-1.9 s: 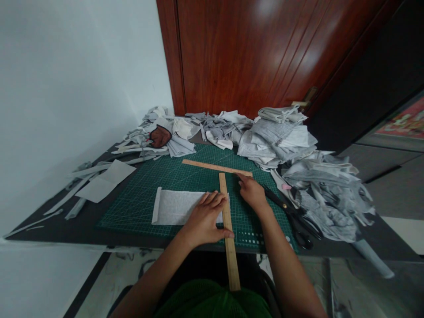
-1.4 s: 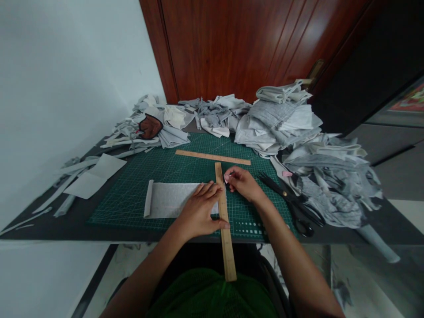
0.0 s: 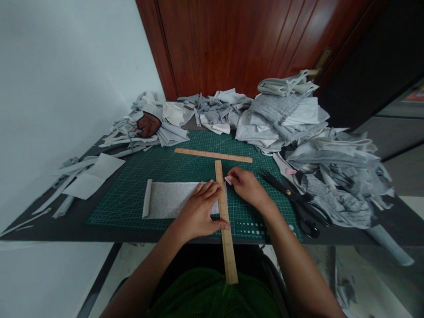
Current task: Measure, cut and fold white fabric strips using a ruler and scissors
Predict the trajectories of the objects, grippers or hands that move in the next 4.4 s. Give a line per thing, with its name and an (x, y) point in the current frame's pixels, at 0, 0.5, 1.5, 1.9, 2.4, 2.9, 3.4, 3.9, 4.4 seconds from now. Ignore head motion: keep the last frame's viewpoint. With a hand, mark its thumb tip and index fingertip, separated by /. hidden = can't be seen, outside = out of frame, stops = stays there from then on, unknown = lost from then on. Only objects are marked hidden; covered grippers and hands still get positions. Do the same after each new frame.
pink tailor's chalk: (229, 179) (225, 184) (225, 183) (224, 185) (223, 187) (225, 196) (230, 214) (249, 242) hidden
left hand: (230, 229)/(226, 190) (230, 229)/(226, 189) (230, 228)/(228, 188) (230, 229)/(227, 189) (229, 227)/(225, 190) (229, 227)/(226, 192) (230, 227)/(227, 191) (230, 226)/(226, 191) (228, 214)/(223, 189)
right hand: (229, 178)/(226, 179) (225, 182)/(225, 185) (224, 183)/(223, 185) (225, 183)/(223, 187) (223, 183)/(223, 191) (225, 190)/(225, 200) (230, 209)/(229, 217) (249, 228)/(243, 229) (216, 269)/(223, 280)

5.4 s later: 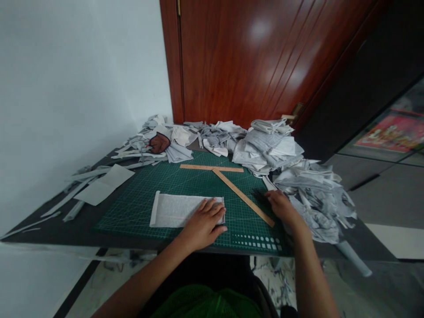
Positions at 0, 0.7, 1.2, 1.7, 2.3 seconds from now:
white fabric strip: (186, 210) (185, 211) (182, 203) (214, 216) (221, 226)
black scissors: (289, 231) (279, 217) (289, 229) (251, 284) (237, 240)
left hand: (224, 229)/(228, 211) (225, 234)/(226, 215) (217, 230)/(215, 209) (213, 262)/(234, 251) (203, 249)/(207, 250)
right hand: (269, 197)/(262, 196) (293, 235)/(286, 219) (290, 249)/(296, 234) outside/(248, 290) (243, 251)/(233, 245)

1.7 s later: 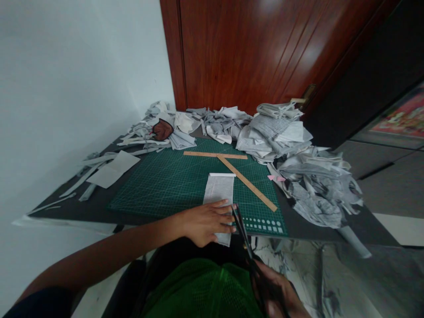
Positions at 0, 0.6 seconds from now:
white fabric strip: (218, 200) (224, 209)
black scissors: (252, 261) (240, 231)
left hand: (217, 240)/(236, 231) (207, 229)/(211, 230)
right hand: (269, 312)/(249, 265) (245, 231)/(235, 226)

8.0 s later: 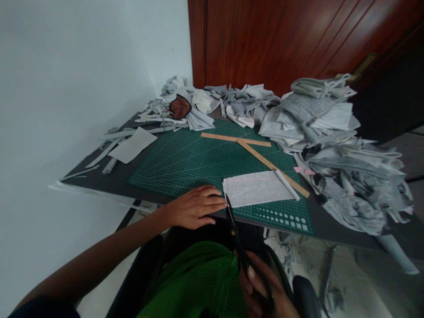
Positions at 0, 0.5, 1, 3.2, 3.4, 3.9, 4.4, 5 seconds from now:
left hand: (214, 222)/(228, 207) (217, 222)/(228, 195) (216, 221)/(226, 203) (216, 226)/(226, 203) (218, 226)/(228, 195) (216, 226)/(227, 203) (215, 230)/(226, 203) (220, 204)/(230, 191)

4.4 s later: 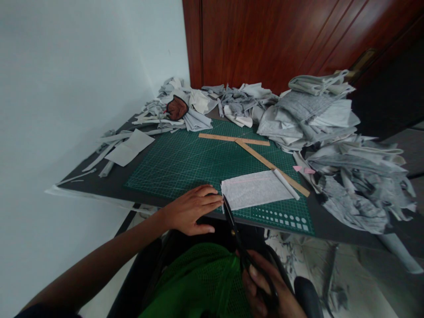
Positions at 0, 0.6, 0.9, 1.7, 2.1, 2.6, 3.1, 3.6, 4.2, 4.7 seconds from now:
black scissors: (239, 244) (240, 246) (239, 244) (238, 243) (239, 242) (238, 240) (238, 242) (238, 240) (235, 236) (235, 235)
left hand: (214, 233)/(225, 205) (219, 206)/(229, 192) (220, 194)/(227, 195) (223, 189)/(226, 194) (224, 192)/(225, 195) (223, 192)/(224, 195) (220, 195)/(222, 198) (220, 196)/(223, 200) (219, 196)/(223, 201) (216, 196)/(222, 201)
right hand: (253, 264)/(238, 256) (257, 270)/(240, 261) (255, 265)/(241, 260) (256, 263)/(242, 256) (253, 263)/(240, 256) (257, 263)/(239, 258) (257, 266)/(239, 260) (254, 263)/(238, 259) (242, 256)/(234, 249) (240, 253)/(233, 247)

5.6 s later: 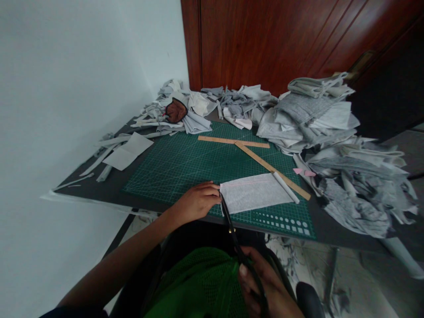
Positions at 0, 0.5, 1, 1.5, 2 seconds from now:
black scissors: (235, 241) (235, 242) (236, 242) (237, 242) (254, 231)
left hand: (215, 201)/(222, 205) (217, 200)/(223, 205) (218, 200)/(223, 205) (222, 207)/(219, 205) (216, 239)/(226, 200)
right hand: (243, 263)/(234, 253) (242, 264)/(233, 257) (243, 263)/(233, 256) (249, 264)/(236, 259) (265, 254)/(255, 243)

